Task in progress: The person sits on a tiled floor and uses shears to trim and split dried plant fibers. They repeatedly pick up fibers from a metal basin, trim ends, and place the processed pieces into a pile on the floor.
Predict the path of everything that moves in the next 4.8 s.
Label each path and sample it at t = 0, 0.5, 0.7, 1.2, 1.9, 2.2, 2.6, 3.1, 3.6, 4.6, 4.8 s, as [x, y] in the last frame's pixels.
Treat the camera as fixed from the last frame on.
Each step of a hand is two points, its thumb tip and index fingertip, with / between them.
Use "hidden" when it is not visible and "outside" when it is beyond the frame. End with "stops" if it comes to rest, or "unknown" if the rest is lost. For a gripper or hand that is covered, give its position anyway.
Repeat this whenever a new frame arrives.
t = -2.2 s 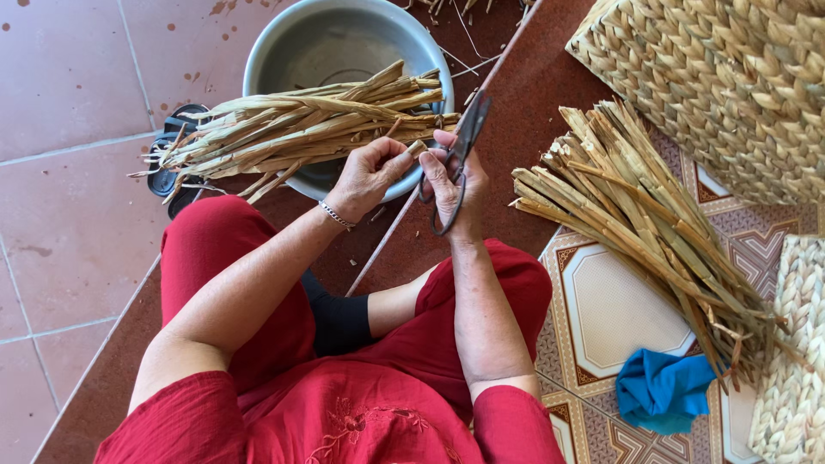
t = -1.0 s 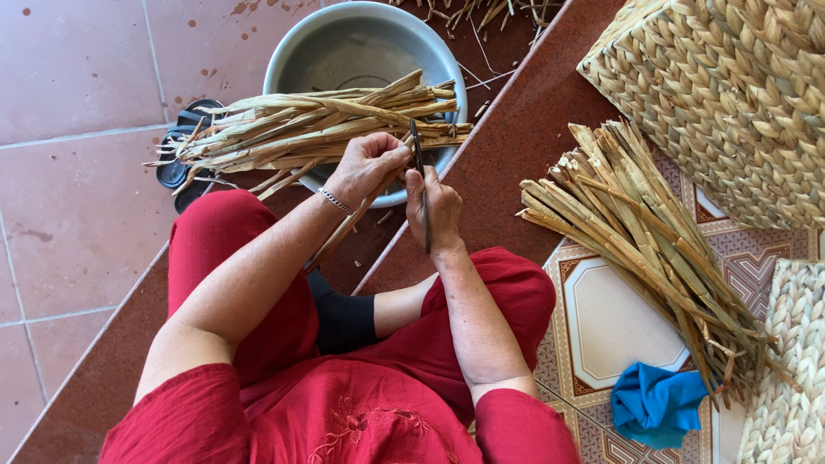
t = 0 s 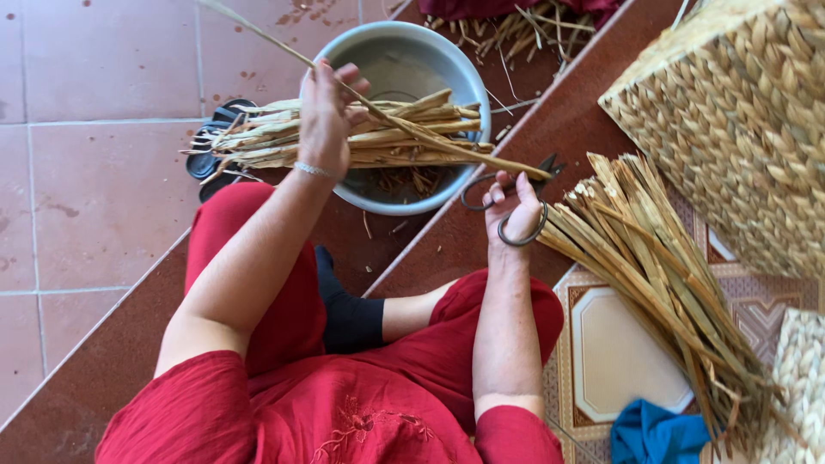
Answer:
black metal shears: [518, 197] [527, 187] [477, 183] [468, 186] [390, 219] [384, 229] [510, 205] [639, 278] [656, 285] [513, 175] [496, 178]
dried fiber stalk: [380, 113] [365, 104] [364, 141] [342, 156] [315, 116] [319, 106] [489, 179] [680, 287] [679, 277] hidden hidden
left hand: [319, 65]/[332, 56] [361, 109]/[369, 113] [372, 141]/[376, 141] [357, 158]/[360, 155] [278, 64]/[300, 62] [287, 59]/[306, 61] [316, 68]/[329, 51] [368, 102]/[366, 91] [363, 122]/[368, 91] [386, 192]/[387, 178] [419, 195]/[421, 177]
right hand: [527, 173]/[514, 169] [519, 167]/[538, 153] [473, 179]/[472, 155] [461, 174]/[453, 171] [366, 224]/[368, 217] [355, 226]/[364, 209] [502, 187]/[493, 181] [683, 271]/[665, 264] [699, 279]/[653, 258] [487, 159]/[507, 149] [470, 176]/[483, 153]

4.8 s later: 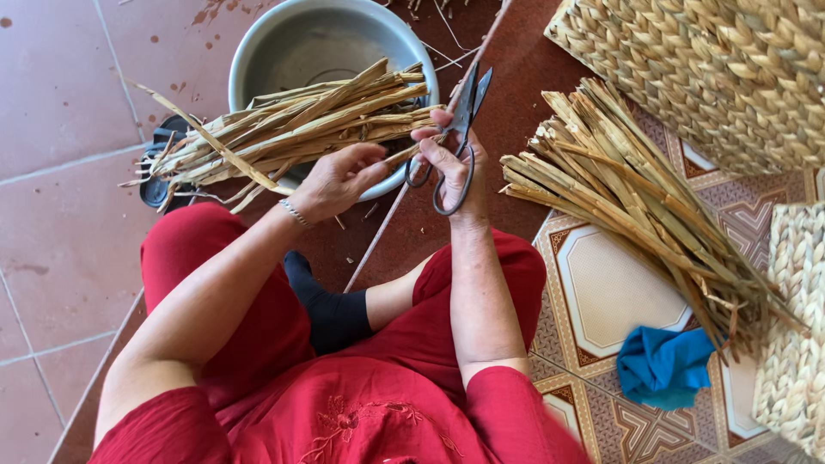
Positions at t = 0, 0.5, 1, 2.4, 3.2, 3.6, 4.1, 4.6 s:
black metal shears: [456, 139] [422, 156] [407, 168] [499, 163] [436, 150] [408, 172] [416, 176] [669, 221]
dried fiber stalk: [286, 191] [276, 190] [279, 192] [296, 144] [325, 166] [313, 118] [395, 112] [634, 172]
left hand: [382, 174]/[381, 154] [380, 119]/[382, 118] [381, 128]/[387, 129] [296, 76]/[301, 70] [358, 150]/[357, 143] [316, 118]/[314, 99] [256, 84]/[248, 56] [308, 100]/[302, 87]
right hand: [428, 143]/[438, 116] [427, 148]/[405, 133] [399, 159]/[393, 157] [478, 155]/[499, 166] [427, 134]/[420, 146] [377, 184]/[394, 167] [392, 162]/[401, 156] [703, 199]/[699, 196]

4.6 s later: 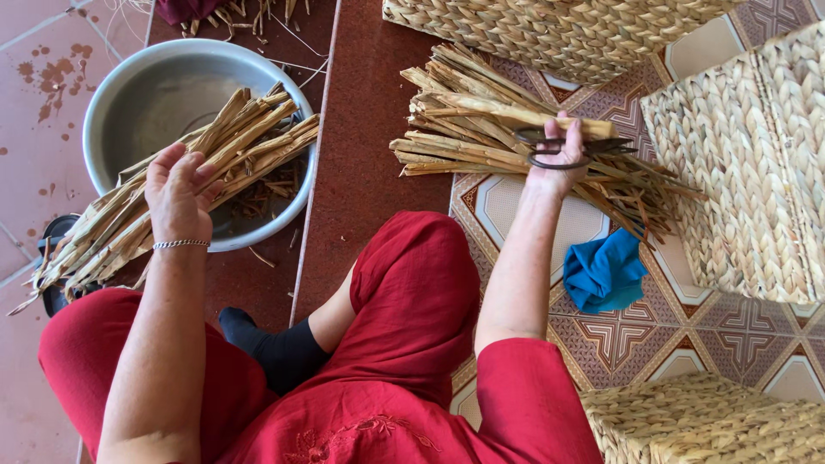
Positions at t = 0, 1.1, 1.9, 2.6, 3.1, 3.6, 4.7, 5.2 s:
black metal shears: [567, 146] [485, 158] [323, 158] [319, 157] [301, 190] stops
dried fiber stalk: hidden [202, 169] [249, 241] [249, 240] [238, 244] [238, 243] [251, 246] [245, 245]
left hand: [192, 157]/[181, 146] [213, 135]/[209, 135] [286, 172]/[292, 164] [285, 166]/[287, 165] [257, 155]/[267, 158] [261, 159]/[269, 164] [263, 161]/[264, 157] [263, 161]/[270, 166]
right hand: [584, 116]/[582, 115] [495, 125]/[474, 125] [304, 173]/[305, 153] [300, 172]/[302, 154] [279, 191]/[287, 165] [282, 188]/[293, 168] [284, 185]/[281, 170] [286, 187]/[292, 186]

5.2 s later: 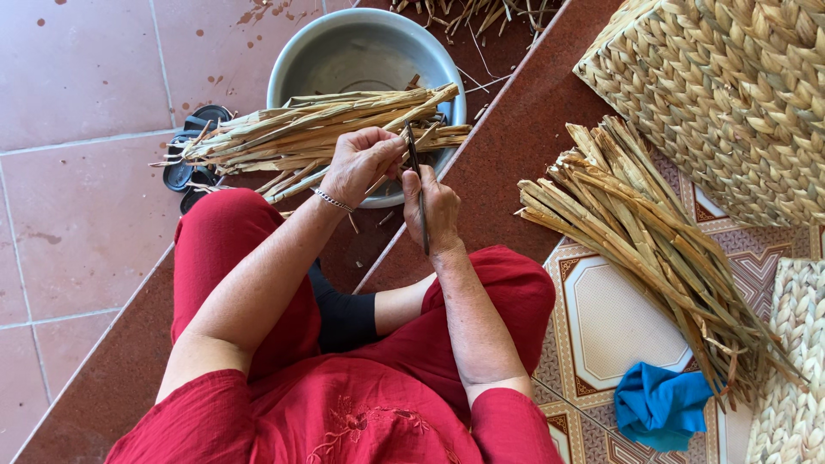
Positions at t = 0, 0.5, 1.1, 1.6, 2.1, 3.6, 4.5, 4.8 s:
black metal shears: [418, 184] [432, 175] [478, 172] [455, 159] [480, 160] [558, 194] [426, 179] [421, 177]
dried fiber stalk: [346, 202] [346, 201] [357, 176] [363, 186] [371, 185] [330, 106] [327, 151] [329, 162]
left hand: [399, 140]/[401, 147] [397, 136]/[400, 142] [428, 149]/[425, 134] [439, 151]/[449, 121] [457, 167]/[451, 131] [187, 49]/[202, 40] [359, 129]/[365, 129] [367, 148]/[368, 139]
right hand: [406, 172]/[407, 172] [432, 160]/[416, 173] [475, 145]/[464, 158] [440, 141]/[441, 140] [467, 140]/[465, 145] [553, 168]/[543, 173] [424, 178]/[412, 153] [411, 172]/[407, 155]

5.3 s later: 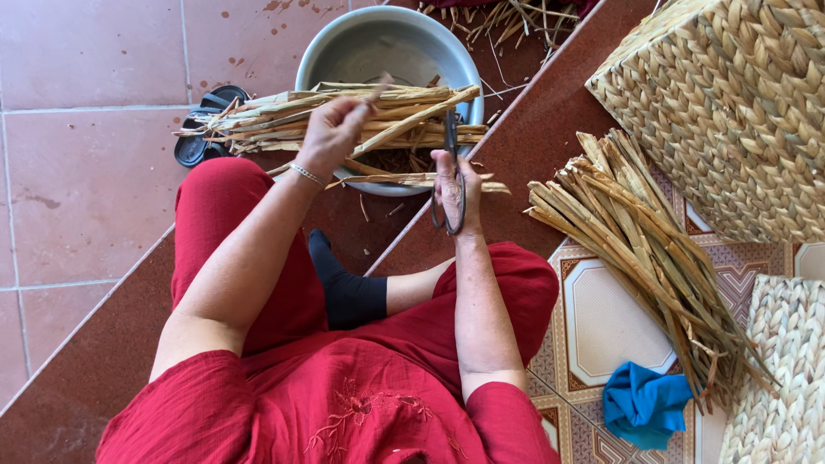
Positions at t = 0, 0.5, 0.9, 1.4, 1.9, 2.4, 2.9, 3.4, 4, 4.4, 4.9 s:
black metal shears: [450, 170] [397, 181] [400, 180] [700, 197] [678, 315] [664, 352] [549, 224] [505, 161] [467, 168] [446, 171] [417, 184]
dried fiber stalk: [338, 139] [332, 101] [338, 96] [635, 141] [667, 274] [640, 257] hidden hidden hidden hidden hidden
thick dried fiber stalk: [389, 131] [389, 131] [389, 131] [389, 131] [389, 131] [389, 131] [373, 130] [381, 176] [362, 202] [361, 213] [354, 218]
left hand: [367, 108]/[376, 112] [308, 58]/[328, 58] [310, 46]/[340, 60] [343, 74]/[337, 19] [356, 95]/[358, 79] [359, 106]/[362, 94] [378, 158]/[385, 138] [370, 181]/[377, 169] [428, 164]/[427, 159] [408, 144]/[412, 144] [396, 139]/[399, 138]
right hand: [436, 159]/[434, 159] [361, 199]/[387, 144] [364, 180]/[371, 155] [722, 149]/[693, 170] [730, 303]/[718, 299] [706, 354]/[681, 322] [580, 217]/[556, 204] [485, 145]/[504, 139] [440, 166]/[458, 152] [427, 164]/[440, 149] [396, 184]/[418, 157]

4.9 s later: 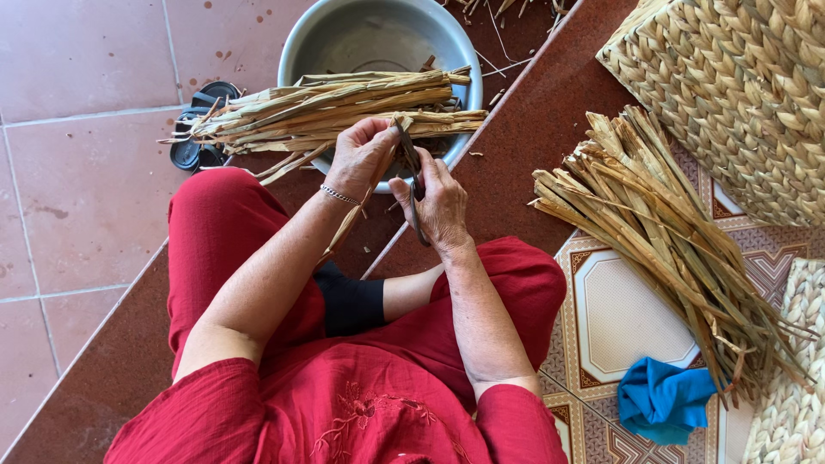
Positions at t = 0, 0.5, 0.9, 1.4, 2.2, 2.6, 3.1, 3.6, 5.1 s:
black metal shears: [414, 178] [416, 182] [420, 177] [451, 169] [527, 173] [521, 171] [490, 178] [485, 188] [485, 188]
thick dried fiber stalk: [351, 217] [351, 221] [352, 217] [351, 198] [363, 113] [371, 118] [344, 95] [320, 99] [325, 110]
left hand: [392, 129]/[395, 128] [395, 132]/[399, 135] [401, 140]/[405, 135] [412, 158]/[413, 146] [363, 123]/[368, 134] [389, 122]/[389, 106] [350, 94]/[349, 84] [362, 101]/[365, 94] [368, 145]/[388, 123]
right hand: [391, 180]/[414, 148] [398, 173]/[421, 154] [409, 167]/[418, 158] [437, 150]/[437, 155] [524, 143]/[517, 147] [518, 144]/[509, 150] [484, 183]/[481, 164] [468, 137]/[478, 105] [422, 174]/[409, 175]

